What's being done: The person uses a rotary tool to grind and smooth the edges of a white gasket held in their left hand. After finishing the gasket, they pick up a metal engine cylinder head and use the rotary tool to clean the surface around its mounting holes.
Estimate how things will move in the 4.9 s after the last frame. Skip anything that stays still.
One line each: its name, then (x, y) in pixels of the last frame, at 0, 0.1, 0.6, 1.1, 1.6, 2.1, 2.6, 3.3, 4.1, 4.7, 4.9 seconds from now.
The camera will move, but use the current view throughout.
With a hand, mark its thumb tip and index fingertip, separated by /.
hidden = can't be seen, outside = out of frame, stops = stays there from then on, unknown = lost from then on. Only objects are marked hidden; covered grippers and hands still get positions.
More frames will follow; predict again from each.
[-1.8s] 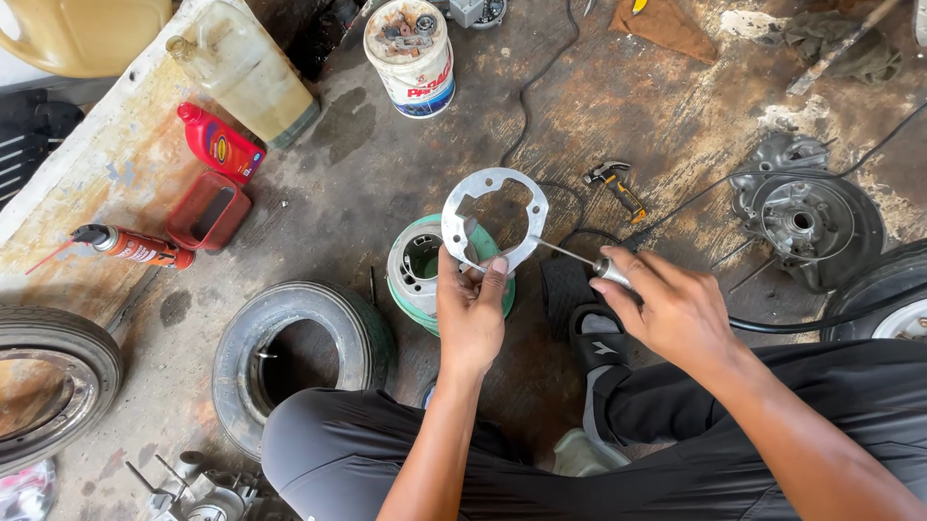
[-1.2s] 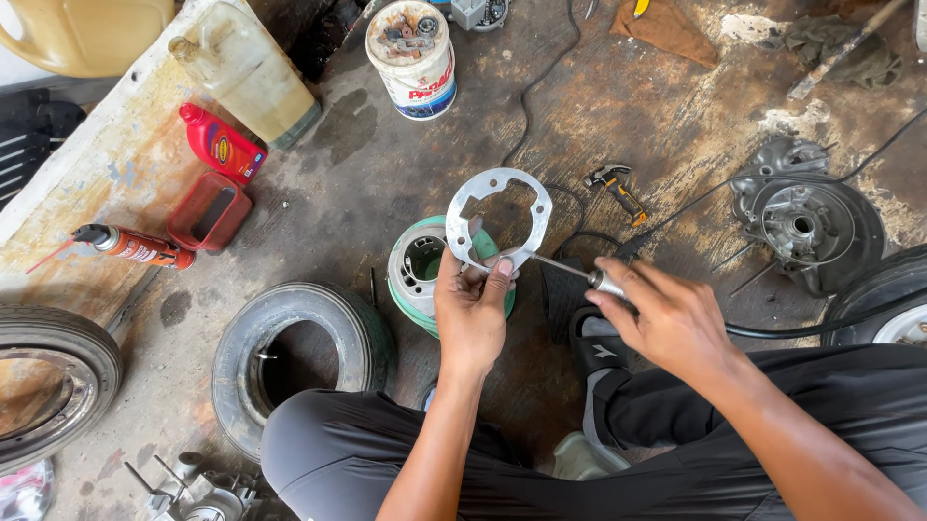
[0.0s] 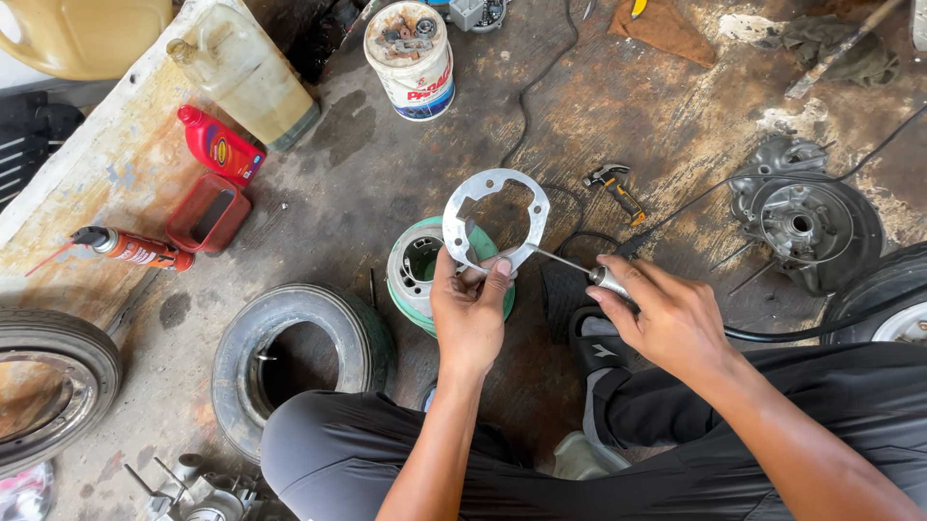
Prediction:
left hand: (507, 264)/(480, 236) (508, 264)/(481, 236) (508, 263)/(491, 243) (508, 264)/(488, 247) (510, 263)/(489, 242) (505, 266)/(494, 252) (499, 264)/(483, 266) (511, 263)/(475, 272) (510, 268)/(475, 264) (510, 269)/(473, 250) (510, 268)/(470, 250)

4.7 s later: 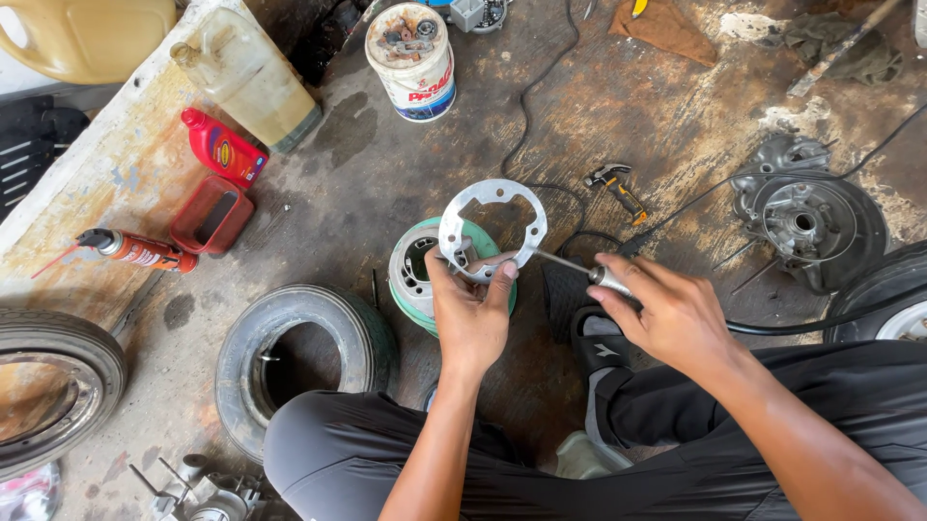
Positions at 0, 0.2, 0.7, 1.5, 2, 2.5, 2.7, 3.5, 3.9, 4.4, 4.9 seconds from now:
white metal ring gasket: (492, 230) (492, 230) (492, 231) (464, 223) (495, 231) (495, 231) (495, 231) (495, 232) (497, 232) (494, 230) (489, 230)
rotary tool with silver handpiece: (608, 279) (604, 283) (604, 281) (648, 253) (606, 279) (600, 288) (601, 285) (599, 288) (607, 277) (611, 277) (627, 267)
left hand: (508, 269)/(470, 251) (508, 268)/(468, 250) (509, 266)/(471, 250) (470, 261)/(464, 246) (509, 268)/(491, 251) (508, 268)/(490, 249) (508, 269)/(489, 248) (508, 269)/(488, 248) (509, 269)/(491, 250) (506, 267)/(488, 250) (495, 268)/(482, 259)
right hand: (602, 292)/(596, 257) (599, 298)/(590, 262) (598, 296)/(593, 255) (634, 263)/(644, 223) (597, 293)/(594, 255) (595, 301)/(588, 266) (596, 298)/(589, 261) (597, 296)/(592, 256) (599, 289)/(595, 252) (606, 290)/(598, 253) (615, 282)/(613, 244)

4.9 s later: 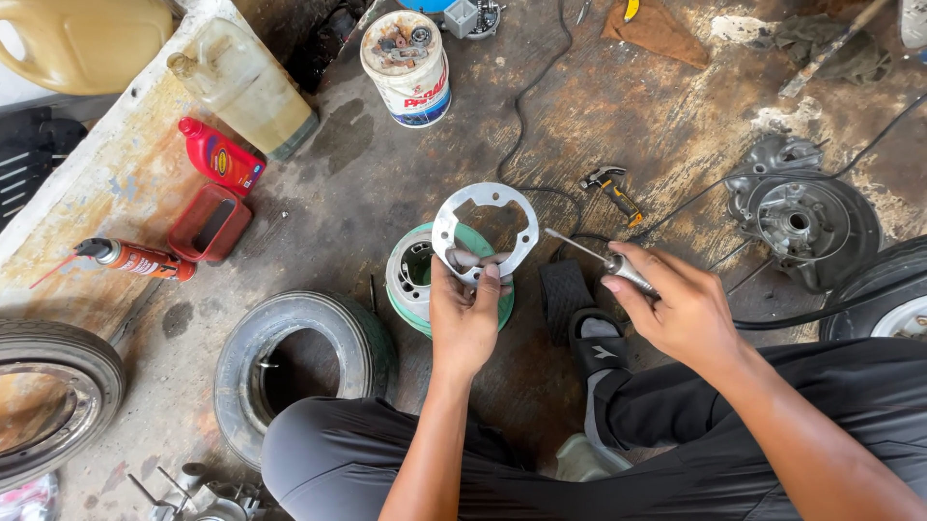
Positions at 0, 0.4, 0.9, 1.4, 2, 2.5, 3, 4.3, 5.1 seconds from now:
rotary tool with silver handpiece: (623, 268) (613, 275) (605, 278) stops
left hand: (492, 270)/(480, 262) (500, 261)/(458, 262) (506, 271)/(464, 251) stops
right hand: (612, 283)/(609, 245) (604, 286)/(598, 253) (598, 290)/(592, 254) (598, 290)/(593, 259) (598, 291)/(593, 260) (598, 290)/(592, 257) (596, 295)/(589, 261) (599, 287)/(592, 254) (594, 293)/(588, 257)

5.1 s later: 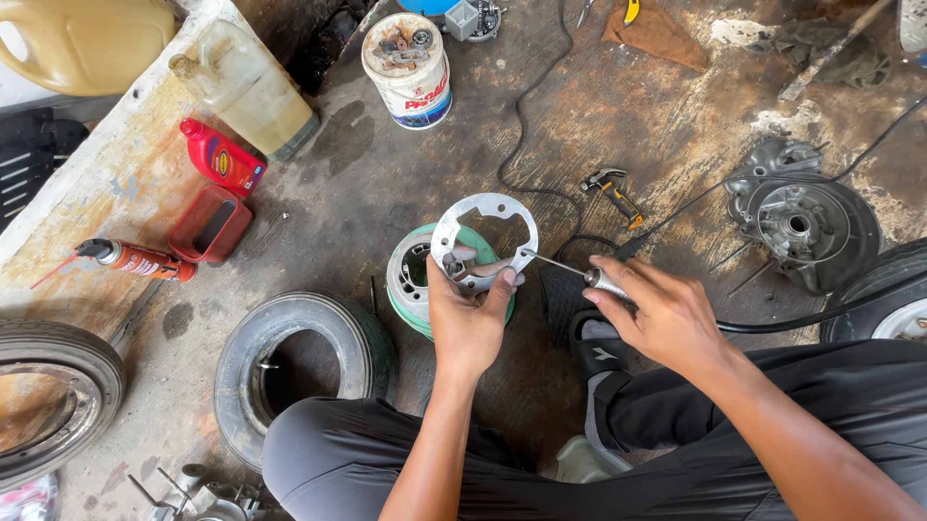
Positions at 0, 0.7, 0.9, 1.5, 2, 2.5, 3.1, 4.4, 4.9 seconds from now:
white metal ring gasket: (484, 242) (486, 241) (486, 242) (485, 242) (486, 242) (483, 241) (482, 242) (478, 221) (483, 225)
left hand: (509, 272)/(471, 252) (509, 273)/(475, 254) (511, 273)/(475, 252) (510, 272)/(473, 253) (511, 274)/(474, 256) (508, 274)/(472, 251) (507, 272)/(471, 251) (490, 259)/(476, 249) (504, 264)/(476, 253)

